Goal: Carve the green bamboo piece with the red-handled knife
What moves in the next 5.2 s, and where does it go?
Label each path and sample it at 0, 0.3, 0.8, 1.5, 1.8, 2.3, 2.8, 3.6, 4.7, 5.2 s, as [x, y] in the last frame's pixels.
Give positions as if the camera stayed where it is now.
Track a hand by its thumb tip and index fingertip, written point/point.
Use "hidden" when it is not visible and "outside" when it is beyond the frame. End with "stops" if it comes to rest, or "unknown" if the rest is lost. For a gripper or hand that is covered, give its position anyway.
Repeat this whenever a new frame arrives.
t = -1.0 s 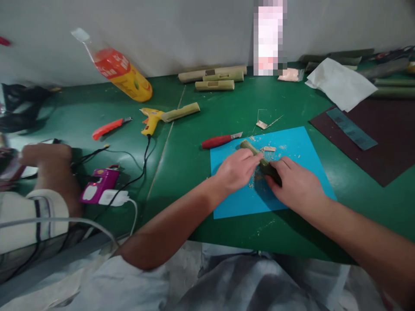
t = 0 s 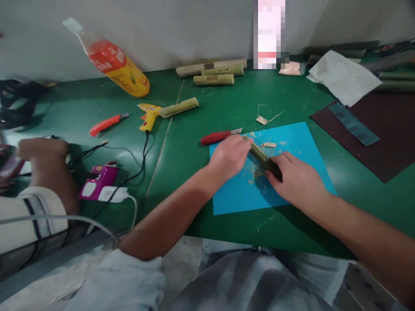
small dark folded sandpaper strip: hidden hidden hidden hidden [260, 166] [263, 165] [263, 168] [252, 152] [246, 158] hidden
left hand: [253, 153]/[257, 148] [253, 152]/[257, 148] [255, 156]/[259, 151] [263, 167]/[278, 154] [266, 169]/[278, 160] [268, 170]/[276, 165] [271, 172]/[277, 168] [257, 155]/[266, 146] [254, 157]/[264, 147] [258, 169]/[280, 167]
right hand: [270, 172]/[272, 169] [271, 172]/[272, 169] [271, 172]/[272, 168] [285, 153]/[278, 148] [282, 156]/[273, 155] [280, 161]/[273, 160] [280, 163]/[276, 166] [286, 158]/[277, 154] [268, 170]/[278, 169] [284, 159]/[280, 162]

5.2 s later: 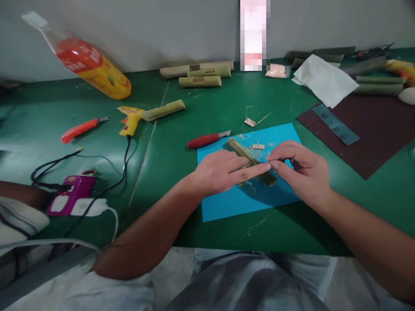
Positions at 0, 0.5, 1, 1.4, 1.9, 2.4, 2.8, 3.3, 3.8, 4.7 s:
left hand: [246, 171]/[268, 168] [250, 179]/[258, 174] [248, 180]/[270, 175] [249, 181]/[270, 179] [246, 173]/[264, 168] [227, 146]/[230, 137] [230, 145]/[234, 140] [240, 154]/[245, 148] [239, 151]/[243, 150] [236, 148]/[239, 145]
right hand: [270, 160]/[267, 163] [273, 169]/[268, 172] [272, 170]/[270, 175] [273, 171]/[275, 177] [279, 163]/[273, 167] [261, 176]/[267, 171] [261, 173]/[265, 171] stops

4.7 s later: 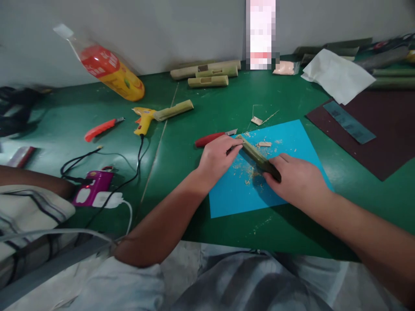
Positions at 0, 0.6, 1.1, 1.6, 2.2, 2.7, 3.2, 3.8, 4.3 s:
left hand: [243, 146]/[245, 144] [251, 152]/[252, 154] [253, 155]/[255, 154] [254, 158]/[255, 158] [255, 157]/[257, 157] [254, 154]/[256, 157] [252, 153]/[254, 154] [239, 141]/[241, 142] [244, 147]/[245, 150]

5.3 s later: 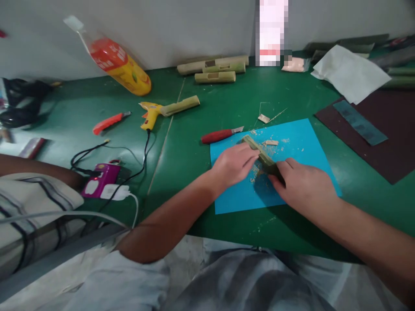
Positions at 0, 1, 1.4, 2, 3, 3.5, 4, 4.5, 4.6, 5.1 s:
small dark folded sandpaper strip: [248, 161] [247, 158] [240, 145] [235, 145] [239, 148] [242, 150] [242, 152] [244, 153] [248, 161] hidden
left hand: [253, 147]/[254, 149] [253, 144]/[254, 146] [249, 140]/[250, 142] [244, 138]/[245, 141] [247, 143]/[249, 144] [252, 147]/[253, 149] [252, 149]/[254, 151] [253, 150]/[255, 153] [254, 150]/[255, 153] [263, 160]/[263, 163]

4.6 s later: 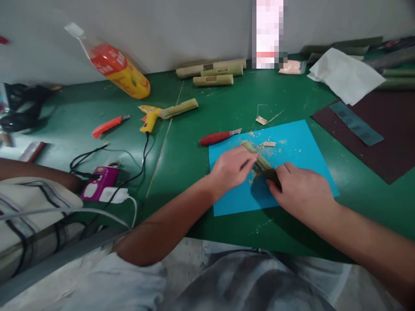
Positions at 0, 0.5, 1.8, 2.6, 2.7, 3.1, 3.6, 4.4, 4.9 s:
small dark folded sandpaper strip: [246, 163] hidden [240, 156] [245, 160] [252, 174] stops
left hand: [251, 152]/[253, 154] [261, 161]/[261, 164] [258, 161]/[258, 164] [261, 164]/[261, 167] [263, 166]/[261, 171] [260, 164]/[260, 166] [257, 162]/[258, 163] [259, 164]/[258, 167] [260, 164]/[260, 166]

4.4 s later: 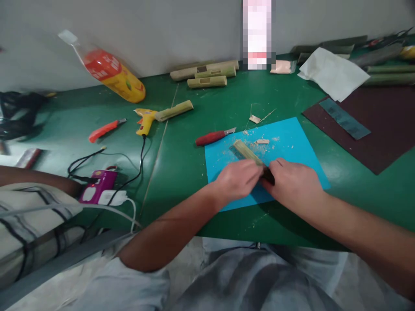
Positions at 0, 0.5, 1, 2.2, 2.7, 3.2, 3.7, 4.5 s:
small dark folded sandpaper strip: [247, 171] [246, 170] [227, 141] [232, 139] [233, 141] [233, 139] [237, 144] [237, 138]
left hand: [253, 160]/[253, 164] [254, 160]/[255, 163] [237, 136]/[240, 137] [241, 138]/[243, 138] [240, 137]/[244, 134] [248, 145]/[251, 145] [245, 141]/[249, 140] [243, 139]/[247, 135]
right hand: [265, 174]/[273, 175] [265, 175]/[273, 175] [266, 172]/[273, 168] [264, 167]/[273, 167] stops

